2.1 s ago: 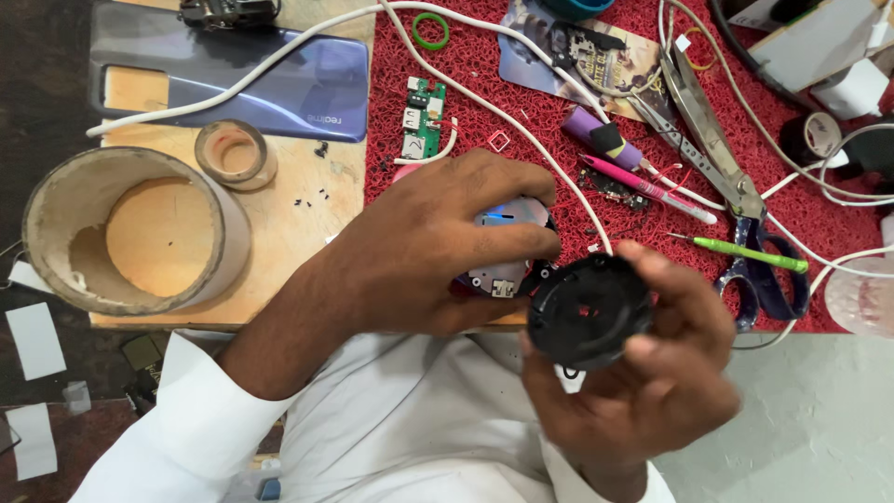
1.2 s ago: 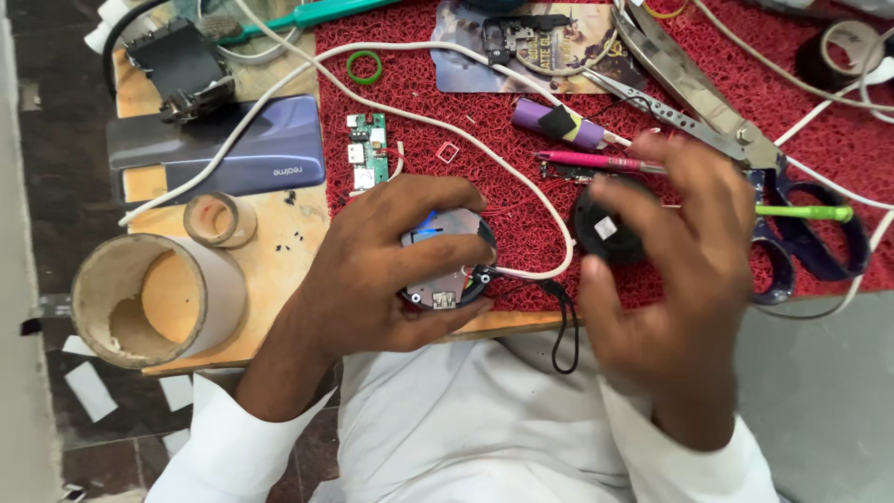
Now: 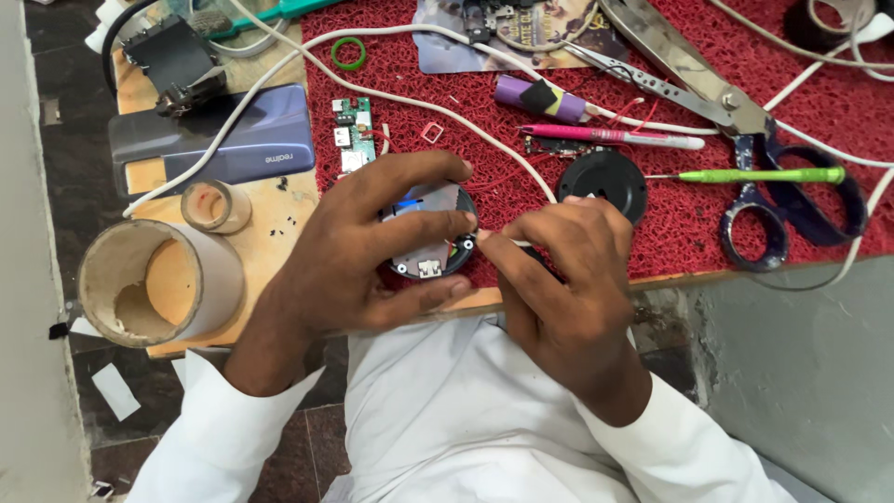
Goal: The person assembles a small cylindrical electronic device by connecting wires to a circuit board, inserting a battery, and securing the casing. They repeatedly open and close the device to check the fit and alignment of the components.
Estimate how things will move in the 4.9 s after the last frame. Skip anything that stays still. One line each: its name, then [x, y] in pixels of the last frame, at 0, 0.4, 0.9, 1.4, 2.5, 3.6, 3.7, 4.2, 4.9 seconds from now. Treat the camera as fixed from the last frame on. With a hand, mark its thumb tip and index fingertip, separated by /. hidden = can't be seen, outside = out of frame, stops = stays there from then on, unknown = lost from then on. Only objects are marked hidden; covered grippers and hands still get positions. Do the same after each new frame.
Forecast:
left hand: [469, 292]/[465, 226] [457, 303]/[450, 228] [456, 292]/[455, 234] [461, 283]/[464, 239] [460, 284]/[456, 231] [446, 275]/[460, 235] [450, 276]/[455, 231] [435, 284]/[449, 230] [442, 266]/[448, 209]
right hand: [498, 258]/[485, 236] [504, 264]/[485, 237] [498, 271]/[486, 242] [505, 269]/[483, 238] [491, 243]/[488, 241] [476, 255]/[487, 242] [475, 251]/[486, 238] [475, 253]/[486, 244] [475, 240]/[473, 220]

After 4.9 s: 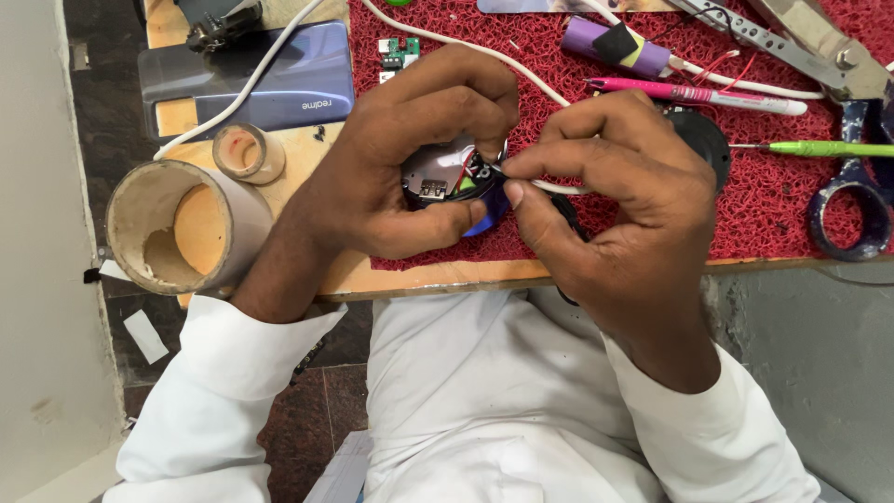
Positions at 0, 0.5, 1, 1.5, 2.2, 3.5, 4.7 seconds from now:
blue cylindrical speaker body with circuit board: [447, 175] [459, 177] [460, 173] [450, 186] [456, 193] [471, 206] [470, 210]
round black plastic cover: [694, 145] [694, 145] [670, 154] [759, 144] [660, 200] [511, 180] [544, 162]
white power cable: [500, 57] [515, 59] [503, 33] stops
left hand: [477, 217]/[488, 150] [487, 220]/[502, 153] [492, 221]/[497, 168] [474, 229]/[484, 178] [486, 233]/[500, 185] [507, 228]/[513, 175] [496, 220]/[480, 165]
right hand: [516, 189]/[517, 164] [512, 182]/[513, 171] [630, 217]/[645, 126] [805, 206]/[787, 51] [669, 295]/[764, 144] [513, 251]/[526, 171] [527, 231]/[586, 137]

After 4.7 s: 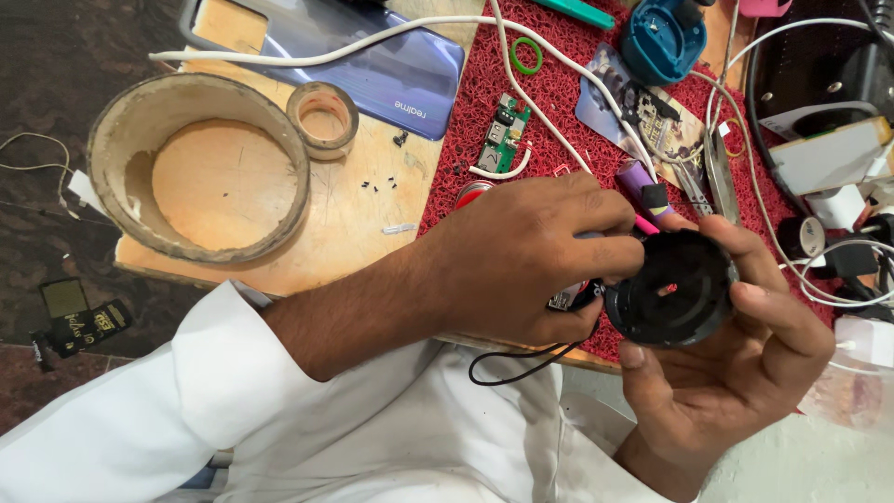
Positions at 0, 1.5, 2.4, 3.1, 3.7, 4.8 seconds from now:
blue cylindrical speaker body with circuit board: [576, 291] [519, 266] [523, 265] [558, 267] [581, 261] [602, 260]
round black plastic cover: [669, 288] [571, 255] [578, 254] [625, 263] [774, 258] [727, 299]
left hand: [588, 307]/[626, 266] [543, 320]/[536, 182] [544, 324]/[527, 182] [577, 337]/[598, 212] [581, 326]/[636, 290] [453, 220]/[446, 152]
right hand: [622, 330]/[746, 299] [576, 317]/[564, 212] [573, 314]/[585, 211] [601, 322]/[753, 204] [836, 303]/[858, 228] [728, 343]/[751, 320]

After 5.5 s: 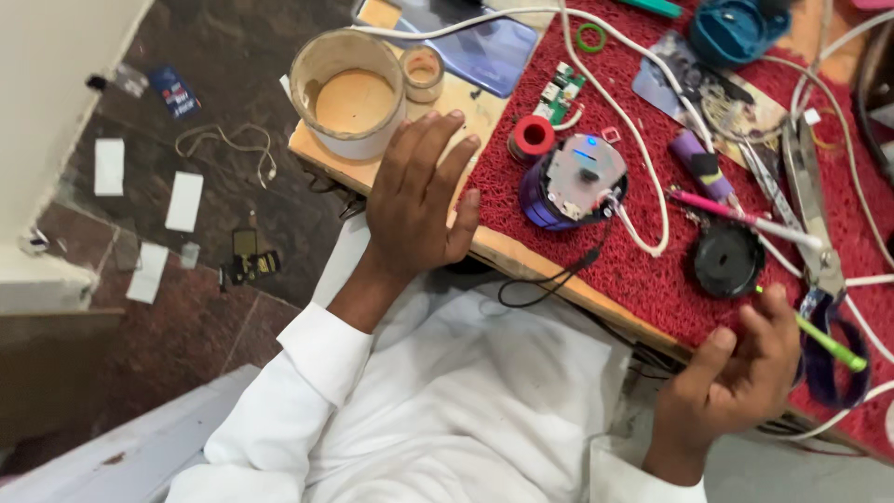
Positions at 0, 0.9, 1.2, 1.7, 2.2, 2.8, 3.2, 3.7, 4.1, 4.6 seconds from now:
small silver button strip: hidden hidden hidden hidden hidden hidden hidden hidden [559, 495] outside
left hand: [474, 183]/[475, 133] [496, 397]/[490, 388] [517, 381]/[513, 374] [498, 378]/[498, 369] [455, 253]/[450, 256] [426, 205]/[418, 207] [436, 281]/[431, 273] [496, 390]/[509, 370] [399, 361]/[403, 339] [382, 243]/[361, 225]
right hand: [729, 324]/[745, 308] [729, 302]/[737, 286] [724, 301]/[739, 287] [745, 313]/[774, 287] [759, 307]/[784, 292] [723, 314]/[768, 300] [757, 360]/[818, 344] [628, 431]/[637, 419] outside outside

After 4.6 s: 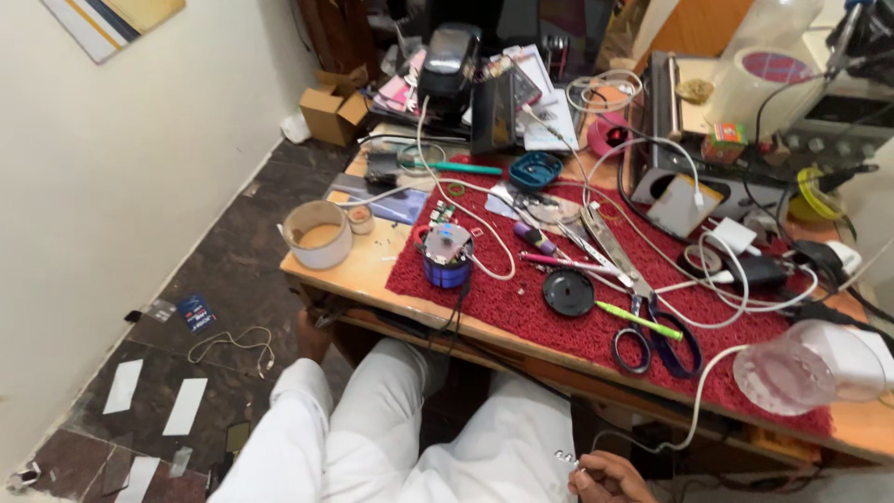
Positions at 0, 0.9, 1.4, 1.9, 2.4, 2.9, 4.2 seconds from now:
blue cylindrical speaker body with circuit board: [447, 254] [447, 254] [447, 254] [447, 254] [470, 228] [489, 235] [481, 235]
small silver button strip: [566, 457] [463, 202] [447, 214] [450, 215] [458, 214] [478, 221] [464, 219]
left hand: [344, 294]/[329, 285] [341, 310]/[338, 306] [329, 340]/[320, 339] [425, 235]/[425, 226] [456, 230]/[448, 222] [456, 230]/[452, 224] [451, 235]/[452, 220]
right hand: [576, 459]/[588, 446] [478, 199]/[466, 184] [464, 210]/[450, 197] [465, 209]/[450, 195] [461, 221]/[462, 198] [486, 247]/[493, 220] [462, 238]/[469, 206]

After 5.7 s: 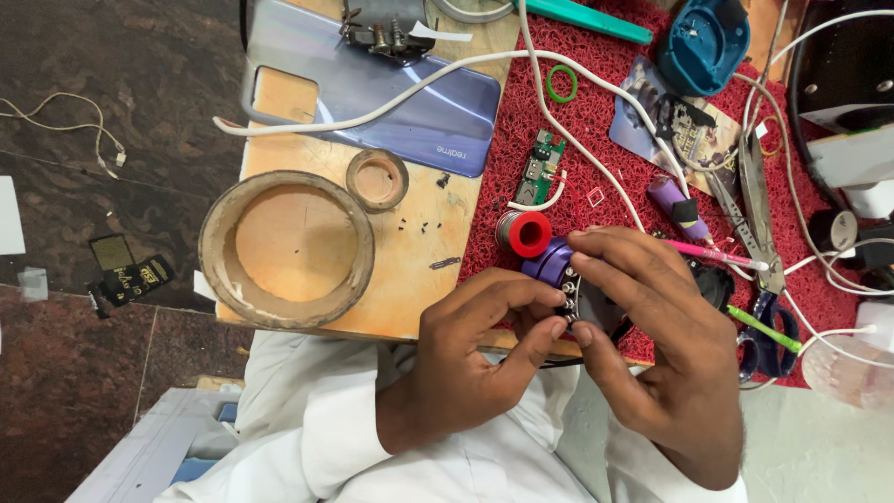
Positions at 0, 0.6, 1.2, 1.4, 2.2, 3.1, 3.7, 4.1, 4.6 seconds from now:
blue cylindrical speaker body with circuit board: [573, 284] [578, 283] [599, 295] [586, 291] [588, 274] [585, 282] [584, 284] [584, 287] [583, 291]
small silver button strip: [568, 296] [570, 294] [575, 296] [563, 291] [555, 273] [563, 286] [556, 286] [563, 293] [558, 296]
left hand: [554, 324]/[555, 296] [554, 338]/[575, 310] [559, 332]/[563, 313] [552, 328]/[561, 304] [548, 316]/[561, 295] [526, 322]/[568, 299] [531, 315]/[561, 296] [538, 326]/[564, 303] [534, 330]/[558, 313]
right hand: [578, 330]/[576, 256] [580, 338]/[576, 259] [598, 341]/[608, 253] [581, 363]/[624, 267] [582, 366]/[631, 286] [566, 334]/[599, 280] [560, 340]/[598, 275] [557, 334]/[592, 274] [551, 335]/[591, 276]

